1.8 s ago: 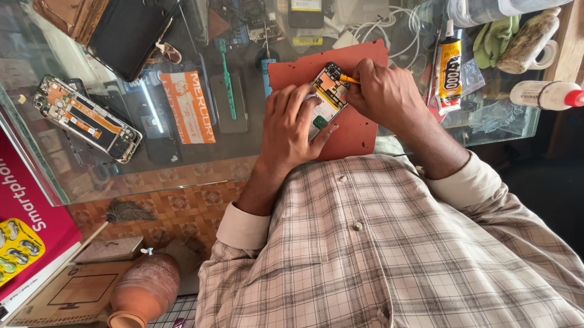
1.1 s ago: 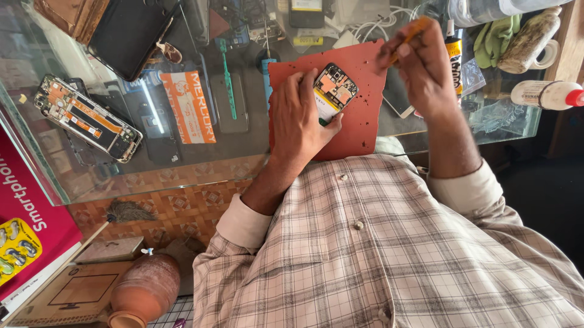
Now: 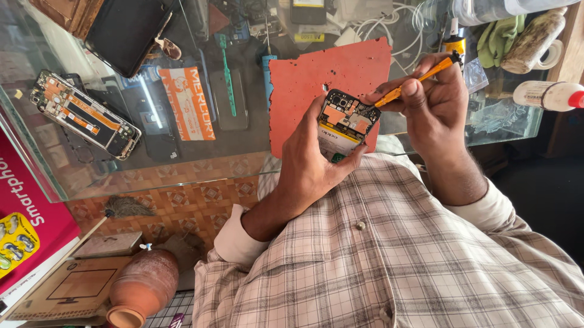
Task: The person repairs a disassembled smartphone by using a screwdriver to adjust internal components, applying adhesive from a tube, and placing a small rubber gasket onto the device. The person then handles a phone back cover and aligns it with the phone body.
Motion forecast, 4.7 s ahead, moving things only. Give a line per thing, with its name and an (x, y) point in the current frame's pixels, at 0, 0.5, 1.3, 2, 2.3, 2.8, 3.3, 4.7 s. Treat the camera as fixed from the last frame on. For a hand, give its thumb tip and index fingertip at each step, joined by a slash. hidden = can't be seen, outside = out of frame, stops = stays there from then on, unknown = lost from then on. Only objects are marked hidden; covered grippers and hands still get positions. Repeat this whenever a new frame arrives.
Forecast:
opened smartphone body with white battery: (341, 132) (342, 132) (350, 137) (330, 129) (328, 130) (326, 135) stops
orange screwdriver: (416, 80) (421, 100) (423, 82) (388, 111) (364, 127) (384, 95) stops
small phone motherboard: (349, 112) (349, 112) (362, 119) (337, 109) (332, 111) (330, 114) (333, 112) (332, 107)
left hand: (365, 149)/(322, 92) (363, 148)/(321, 95) (368, 152)/(354, 91) (351, 131)/(327, 86) (351, 134)/(326, 89) (343, 131)/(298, 86) (317, 124)/(316, 102) (333, 124)/(329, 109)
right hand: (415, 82)/(421, 77) (415, 97)/(429, 91) (420, 83)/(429, 74) (379, 118)/(372, 96) (364, 127)/(357, 102) (354, 106)/(362, 100) stops

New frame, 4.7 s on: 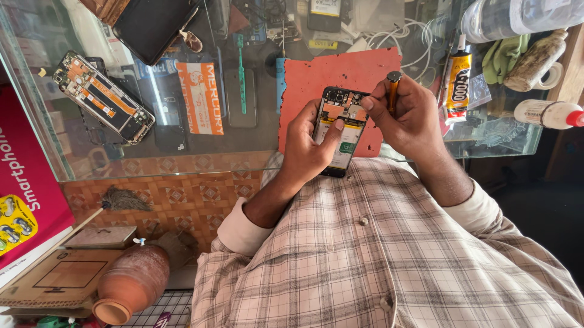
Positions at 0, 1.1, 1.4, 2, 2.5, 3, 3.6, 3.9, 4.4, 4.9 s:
opened smartphone body with white battery: (339, 132) (338, 130) (339, 130) (342, 133) (344, 134) (350, 121) (349, 110) (361, 101) (359, 90) (359, 88)
orange screwdriver: (393, 94) (392, 88) (394, 94) (403, 118) (392, 98) (394, 106) (409, 85) (420, 71) (406, 58) (397, 57)
small phone motherboard: (345, 104) (344, 102) (345, 102) (351, 154) (338, 150) (326, 147) stops
left hand: (343, 122)/(341, 107) (356, 125)/(338, 105) (355, 127)/(337, 109) (337, 130)/(342, 93) (342, 110)/(351, 101) (342, 106)/(338, 97) (254, 100)/(253, 92) (163, 154)/(154, 150) (156, 172)/(148, 171) (161, 156)/(152, 156)
right hand: (367, 102)/(375, 96) (368, 97)/(374, 96) (372, 99)/(379, 101) (392, 130)/(389, 116) (388, 109)/(380, 98) (372, 110)/(374, 96) (387, 93)/(389, 80) (397, 78)/(398, 68) (386, 66)/(385, 59) (384, 64)/(384, 59)

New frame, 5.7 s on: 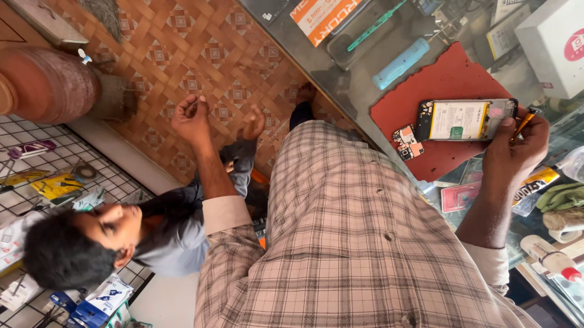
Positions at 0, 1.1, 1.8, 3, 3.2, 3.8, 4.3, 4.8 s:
opened smartphone body with white battery: (465, 120) (469, 131) (486, 130) (494, 123) stops
orange screwdriver: (523, 124) (527, 135) (542, 131) (571, 141) (567, 139) (569, 153) stops
orange and white Mercury packet: (327, 13) (327, 13) (327, 13) (324, 22) (285, 89) (421, 128) (468, 144) (440, 103)
left hand: (199, 93)/(194, 92) (285, 22)/outside (267, 13)/outside (329, 15)/outside (294, 82)/(289, 64) (415, 116)/(428, 102) (461, 128)/(484, 110) (435, 73)/(461, 52)
right hand: (512, 121)/(516, 113) (517, 132)/(520, 127) (530, 135)/(540, 121) (554, 155)/(573, 146) (555, 151)/(569, 144) (495, 163)/(507, 157) (487, 167)/(507, 156) (521, 170)/(530, 165)

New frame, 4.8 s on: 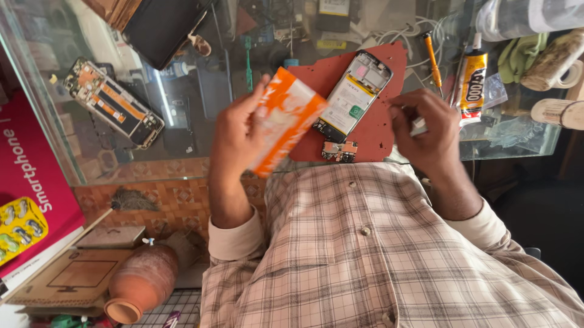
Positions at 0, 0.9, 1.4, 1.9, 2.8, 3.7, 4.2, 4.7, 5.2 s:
opened smartphone body with white battery: (353, 96) (348, 91) (346, 94) (348, 94) (341, 99) (343, 98) (336, 101) (336, 101) (331, 107)
orange and white Mercury packet: (285, 123) (240, 110) (240, 110) (240, 110) (240, 110) (240, 110) (240, 110) (242, 111) (234, 105)
thin metal spudger: hidden hidden (456, 55) (418, 104) (394, 111) (393, 116) (425, 106) (410, 74) hidden
T-7000 adhesive tube: (473, 82) (477, 64) (484, 76) stops
left hand: (264, 108)/(268, 81) (349, 116)/(344, 69) (353, 116)/(346, 75) (357, 118)/(340, 72) (350, 121)/(338, 80) (355, 122)/(338, 78) (310, 106)/(297, 74) (274, 128)/(258, 80) (291, 124)/(260, 71)
right hand: (394, 108)/(394, 101) (447, 75)/(454, 81) (449, 76)/(444, 84) (397, 90)/(410, 89) (365, 96)/(365, 88) (365, 93)/(365, 90) (416, 75)/(412, 52) (400, 91)/(394, 66) (353, 124)/(355, 59)

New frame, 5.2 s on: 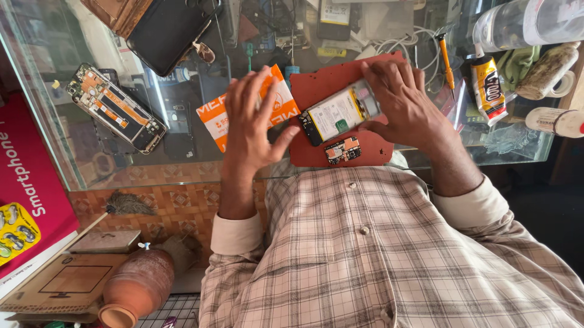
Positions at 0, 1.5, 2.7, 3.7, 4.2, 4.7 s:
opened smartphone body with white battery: (341, 112) (350, 137) (401, 59) (369, 92) stops
small phone motherboard: (342, 150) (333, 119) (327, 95) hidden hidden hidden
grimy squeeze bottle: (547, 71) (547, 71) (547, 71) hidden hidden (552, 52)
left hand: (302, 129)/(273, 77) (340, 144)/(304, 124) (330, 90)/(321, 61) (361, 46)/(354, 51) stops
right hand: (362, 129)/(366, 65) (368, 129)/(398, 120) (435, 71)/(433, 71) (550, 49)/(563, 43) unknown

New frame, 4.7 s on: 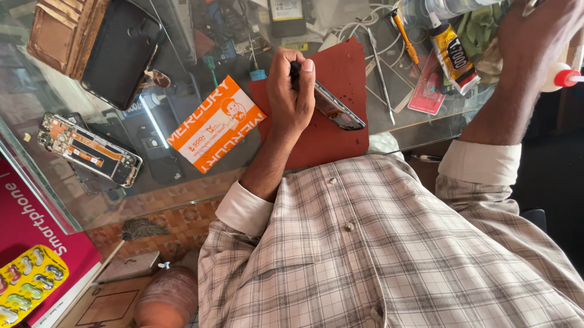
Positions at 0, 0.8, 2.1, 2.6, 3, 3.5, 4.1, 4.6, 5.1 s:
opened smartphone body with white battery: (328, 102) (329, 105) (320, 101) (337, 87) (330, 85) (307, 99) stops
orange and white Mercury packet: (216, 124) (216, 124) (216, 124) (216, 124) (216, 124) (227, 125) (286, 148) (294, 147) (294, 146)
grimy squeeze bottle: (527, 11) (508, 49) stops
left hand: (309, 55)/(305, 61) (310, 63)/(304, 68) (310, 65)/(305, 68) (331, 52)/(308, 27) (323, 69)/(294, 36) (247, 150)/(203, 103) (286, 159)/(271, 124) (291, 138)/(295, 131) (293, 138)/(295, 130)
right hand: (524, 9)/outside (358, 111)/(364, 103) (352, 113)/(363, 119) (528, 12)/outside (491, 42)/(494, 31) (354, 111)/(348, 107) (296, 148)/(289, 127) (306, 146)/(304, 132) (308, 140)/(311, 132)

